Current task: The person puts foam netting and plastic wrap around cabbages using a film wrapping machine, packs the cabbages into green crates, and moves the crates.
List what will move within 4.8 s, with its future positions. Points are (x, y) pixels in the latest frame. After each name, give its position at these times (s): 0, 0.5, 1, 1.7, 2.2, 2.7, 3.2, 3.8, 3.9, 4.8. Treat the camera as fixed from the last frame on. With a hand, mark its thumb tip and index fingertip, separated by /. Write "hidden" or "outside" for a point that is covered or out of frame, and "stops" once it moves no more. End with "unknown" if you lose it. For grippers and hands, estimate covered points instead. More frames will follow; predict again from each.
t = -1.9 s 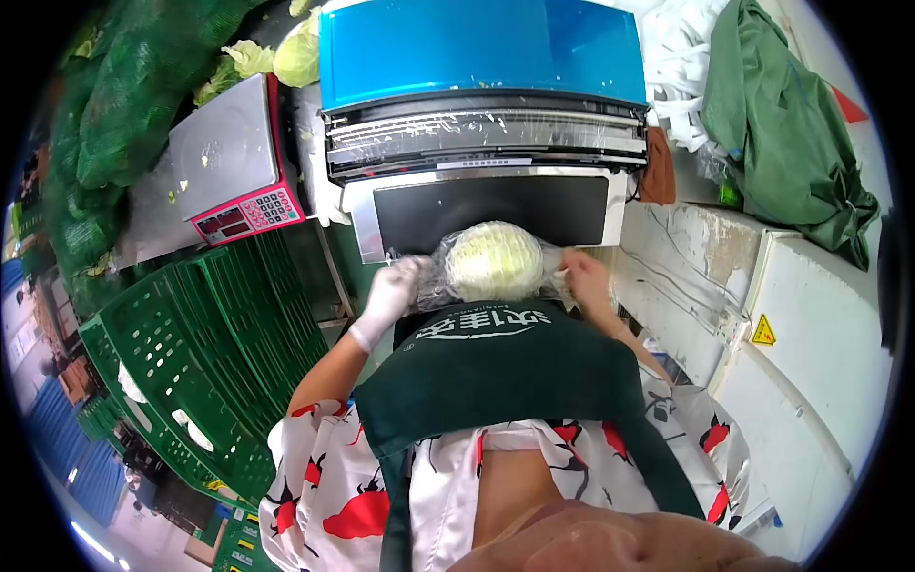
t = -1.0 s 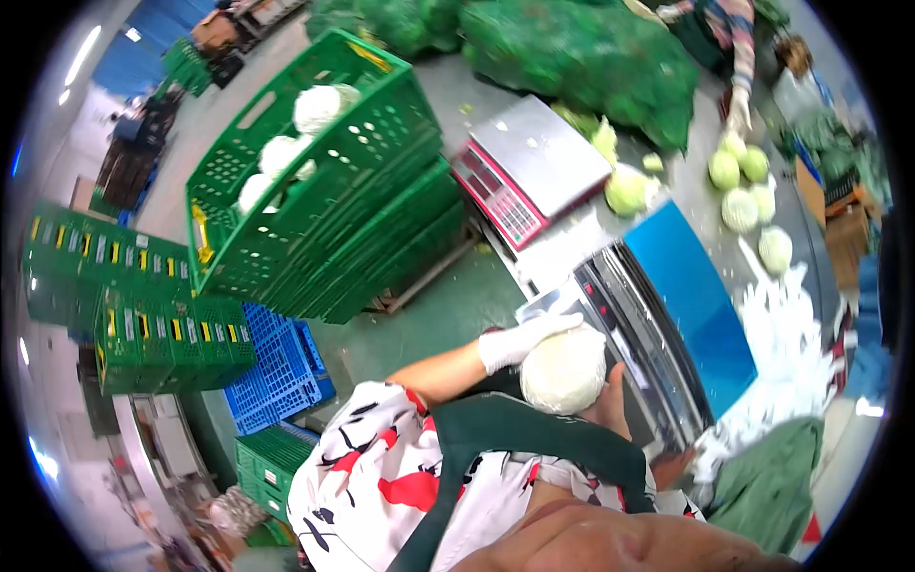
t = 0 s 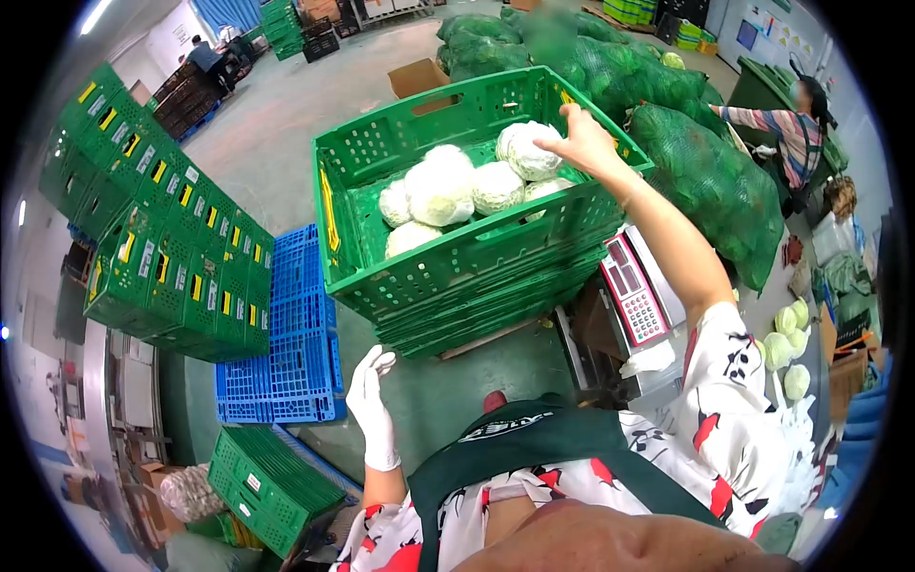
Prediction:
film-wrapped cabbage: (439, 190) (439, 190) (439, 190) (435, 201) (300, 283) (133, 409) (149, 392) (152, 400) (155, 397) (158, 406)
green plastic crate: (472, 200) (472, 200) (472, 200) (455, 194) (342, 262) (162, 377) (177, 356) (177, 362) (180, 360) (186, 368)
film-wrapped netted cabbage: (536, 152) (554, 146) (577, 163) (556, 156) (419, 180) (152, 317) (173, 294) (175, 300) (181, 294) (183, 304)
left hand: (368, 368)/(377, 349) (308, 372)/(313, 356) (317, 207)/(311, 196) (317, 191)/(325, 184) (205, 326)/(214, 311) (106, 460)/(108, 445) (105, 449)/(108, 433) (111, 463)/(113, 447) stops
right hand: (535, 145)/(562, 113) (561, 151)/(576, 118) (568, 156)/(571, 148) (589, 105)/(595, 118) (465, 93)/(485, 101) (179, 221)/(187, 219) (193, 202)/(199, 205) (183, 202)/(187, 209) (187, 198)/(189, 207) (195, 195)/(200, 199)

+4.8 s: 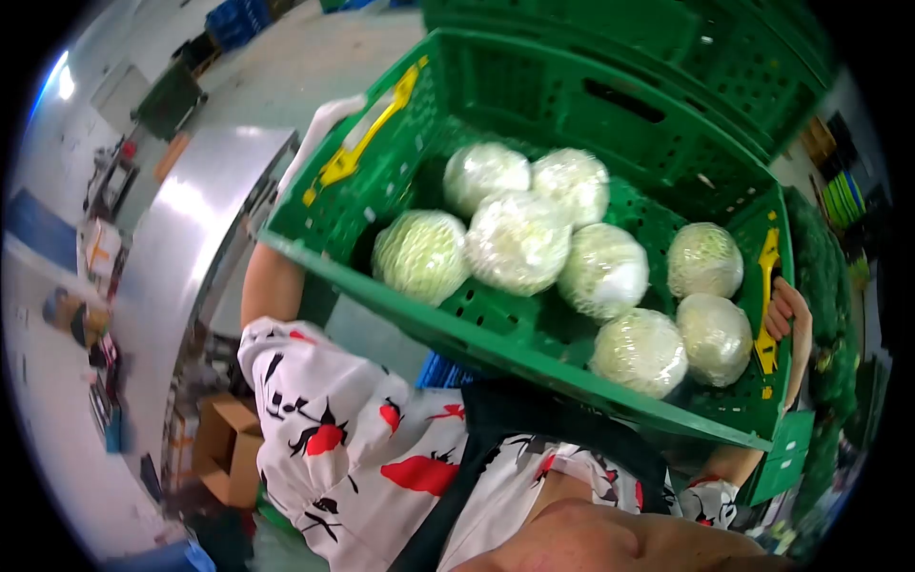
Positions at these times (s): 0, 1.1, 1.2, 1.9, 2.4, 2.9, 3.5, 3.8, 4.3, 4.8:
film-wrapped cabbage: (518, 243) (539, 234) (544, 227) hidden hidden hidden hidden hidden hidden hidden
green plastic crate: (550, 243) (592, 241) (586, 230) (603, 161) hidden hidden hidden hidden hidden hidden
film-wrapped netted cabbage: (712, 339) (708, 329) (696, 319) hidden hidden hidden hidden hidden hidden hidden
green folding crate with paper liner: hidden hidden hidden (778, 473) (778, 473) (778, 473) (776, 471) (778, 470) (787, 462) (796, 466)
left hand: (355, 102)/(386, 104) (412, 132)/(428, 141) (457, 153)/(469, 163) (614, 415)/(609, 421) (719, 479)/(714, 482) (786, 474)/(788, 472) (779, 470)/(782, 460) (785, 469)/(787, 458) (818, 421)/(818, 416) (790, 487)/(791, 481)
right hand: (786, 287)/(784, 297) (769, 276)/(757, 279) (778, 269)/(760, 270) (660, 503)/(655, 501) (665, 542)/(663, 537) (673, 561)/(670, 563) (733, 544)/(731, 544) (783, 508)/(781, 507) (785, 469)/(784, 469) (805, 492)/(801, 494)

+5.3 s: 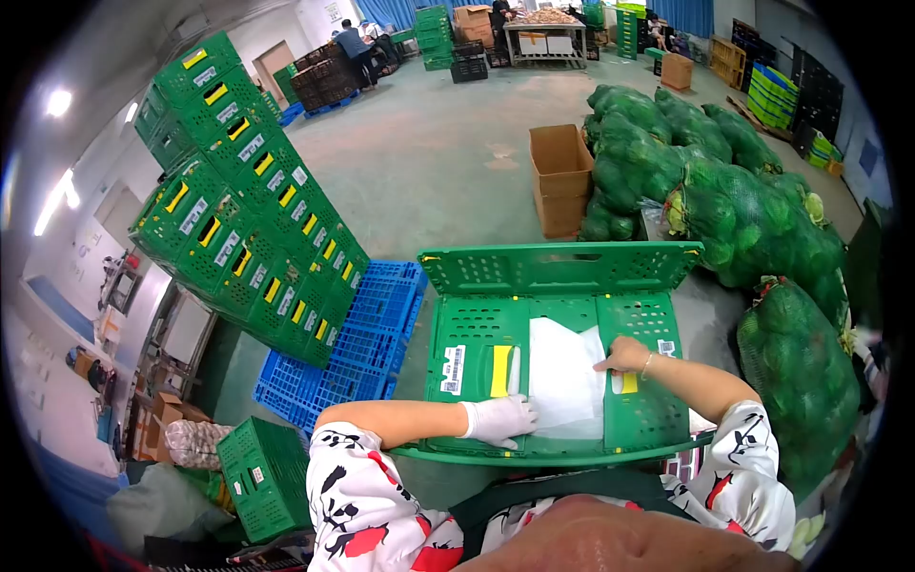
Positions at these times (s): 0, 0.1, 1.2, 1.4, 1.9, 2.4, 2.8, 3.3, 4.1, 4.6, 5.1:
green folding crate with paper liner: (555, 365) (555, 364) (543, 361) (551, 361) (635, 404) stops
cabbage in foam net: hidden hidden hidden hidden hidden (771, 569) (771, 569) (771, 569) hidden outside outside
left hand: (513, 445)/(523, 426) (514, 446)/(524, 425) (434, 379)/(413, 385) (435, 374)/(427, 378) (491, 376)/(503, 373) (686, 536)/(694, 537) outside unknown
right hand: (596, 369)/(615, 370) (601, 369)/(614, 370) (688, 323)/(693, 332) (708, 318)/(718, 321) (730, 454)/(731, 454) outside unknown

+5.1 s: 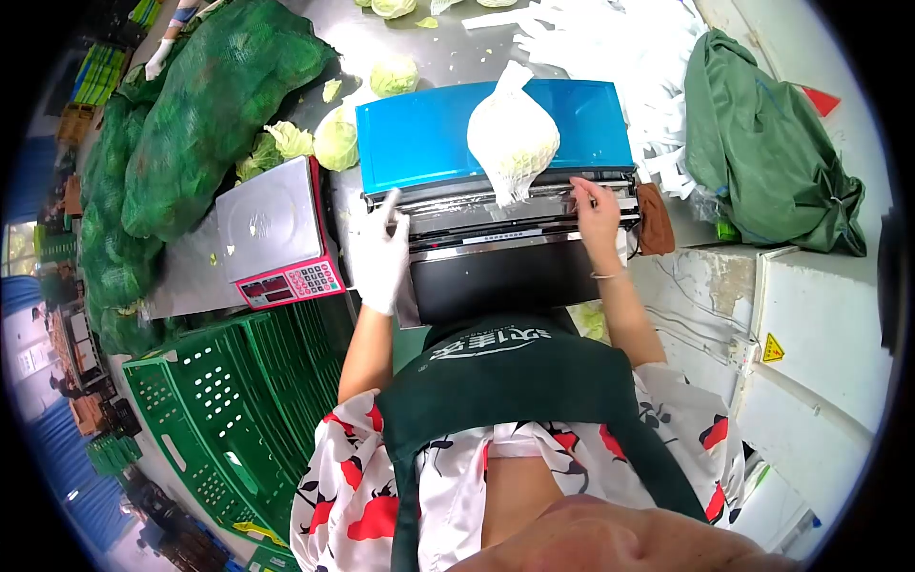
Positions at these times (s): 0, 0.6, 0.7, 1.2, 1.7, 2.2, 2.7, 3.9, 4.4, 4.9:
cabbage in foam net: (512, 137) (508, 127) (502, 122) (508, 297) (505, 299) (513, 338) (452, 365) hidden hidden hidden
cabbage in foam net: outside outside outside outside outside outside outside outside (494, 17) (506, 47)
left hand: (405, 221)/(394, 196) (508, 156)/(485, 80) (502, 139)/(483, 87) (487, 274)/(510, 298) (429, 318)/(431, 295) (478, 335)/(488, 322) (430, 339)/(470, 323) (222, 141)/(216, 123) (451, 23)/(455, 38) (481, 24)/(496, 41)
right hand: (575, 189)/(578, 180) (530, 164)/(524, 81) (522, 146)/(521, 86) (532, 264)/(519, 294) (584, 283)/(579, 299) (495, 333)/(487, 334) (514, 297)/(511, 279) outside outside (495, 2)/(480, 24)

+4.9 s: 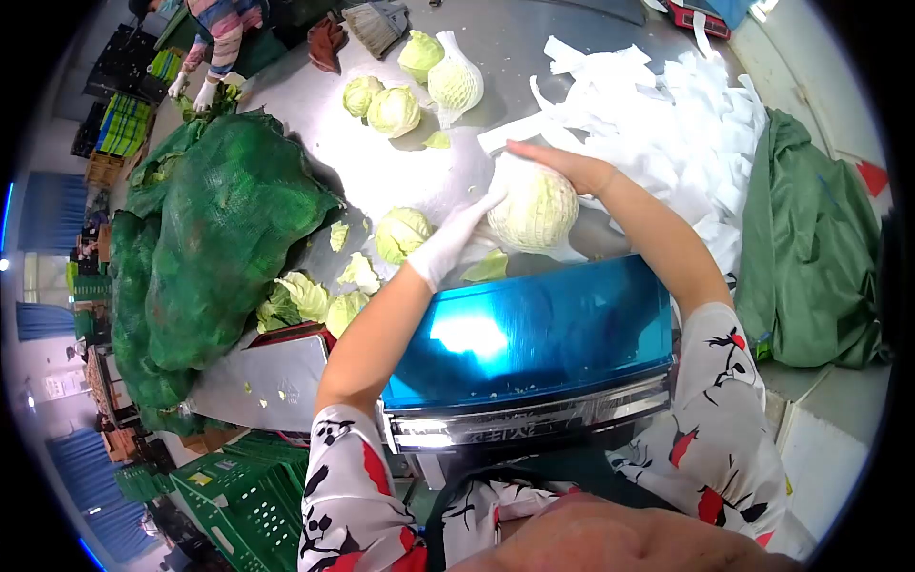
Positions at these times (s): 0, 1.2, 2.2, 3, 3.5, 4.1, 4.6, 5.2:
cabbage in foam net: (532, 204) (541, 367) (541, 367) (541, 367) (527, 372) (530, 491) (512, 489) (514, 516)
left hand: (497, 191)/(519, 200) (417, 442)/(383, 423) (420, 460)/(424, 447) (478, 525)/(412, 433) (512, 408)/(503, 348) (501, 489)/(523, 485) (441, 504)/(449, 487) (484, 506)/(490, 494)
right hand: (514, 142)/(498, 174) (621, 418)/(662, 395) (574, 425)/(572, 414) (638, 450)/(658, 410) (551, 410)/(549, 347) (546, 494)/(536, 489) (616, 482)/(610, 491) (503, 502)/(491, 496)

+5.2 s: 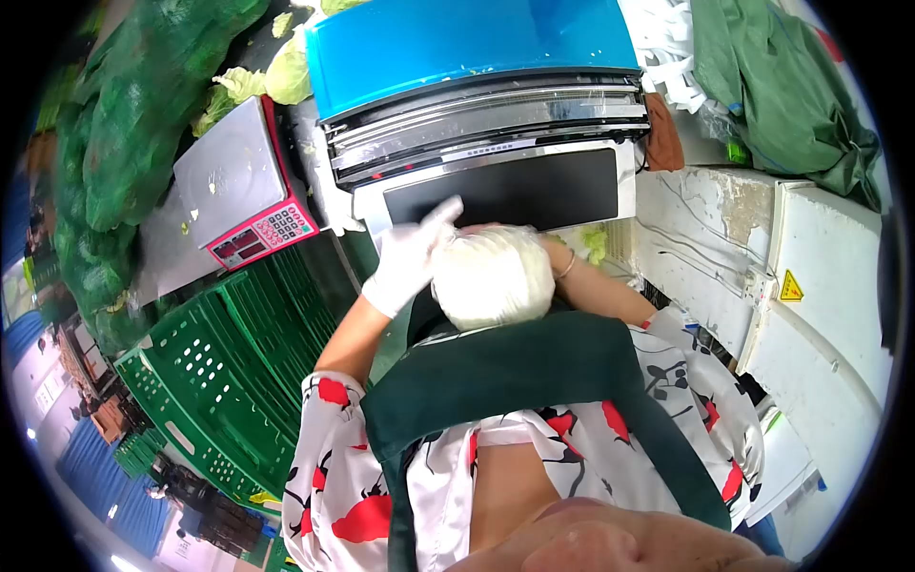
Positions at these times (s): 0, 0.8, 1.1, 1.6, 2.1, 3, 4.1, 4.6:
cabbage in foam net: (492, 277) (137, 376) (158, 419) hidden hidden (186, 422) hidden hidden
small cabbage in foam net: outside outside outside outside outside (218, 168) (480, 31) (483, 34)
left hand: (451, 232)/(456, 200) (117, 412)/(114, 362) (146, 455)/(149, 438) (114, 237)/(107, 231) (170, 134)/(169, 126) (210, 207)/(196, 224) (477, 38)/(424, 16) (375, 137)/(354, 108)
right hand: (475, 245)/(458, 246) (497, 156)/(492, 148) (522, 5)/(514, 6) outside outside (196, 167)/(225, 128) (497, 4)/(506, 11) (568, 91)/(572, 83)

